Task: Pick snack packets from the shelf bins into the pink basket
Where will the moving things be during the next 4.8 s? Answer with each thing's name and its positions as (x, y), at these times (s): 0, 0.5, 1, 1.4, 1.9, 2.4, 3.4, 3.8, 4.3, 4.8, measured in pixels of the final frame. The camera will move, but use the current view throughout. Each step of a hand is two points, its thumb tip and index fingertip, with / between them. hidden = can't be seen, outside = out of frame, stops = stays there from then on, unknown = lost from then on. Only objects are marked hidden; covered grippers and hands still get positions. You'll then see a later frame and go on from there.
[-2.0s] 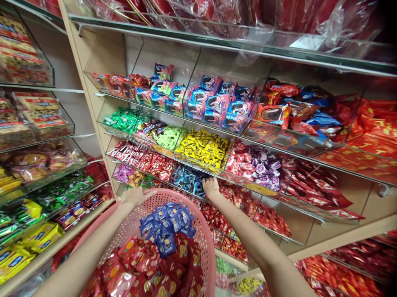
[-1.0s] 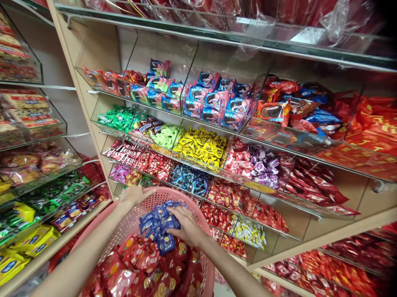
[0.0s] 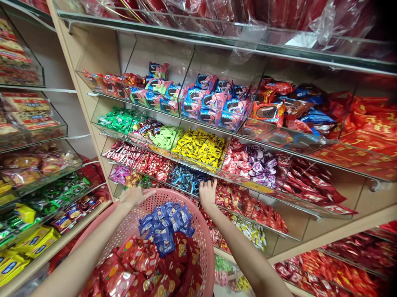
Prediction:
small blue snack packet: hidden hidden (187, 194) (170, 213) hidden hidden hidden hidden hidden hidden
small blue snack packet: hidden hidden hidden hidden hidden hidden (195, 188) (178, 201) hidden hidden
right hand: (204, 186)/(202, 182) (205, 185)/(203, 179) (193, 196)/(192, 189) (172, 216)/(172, 212) (201, 187)/(200, 188) (199, 188)/(201, 190) (197, 191)/(197, 193) (181, 199)/(180, 201) (201, 182)/(199, 182) (198, 182)/(198, 182)

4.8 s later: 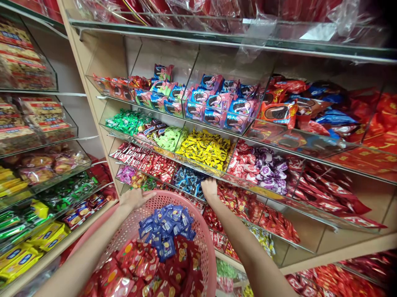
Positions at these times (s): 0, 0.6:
right hand: (202, 185)/(203, 185) (202, 214)/(199, 215)

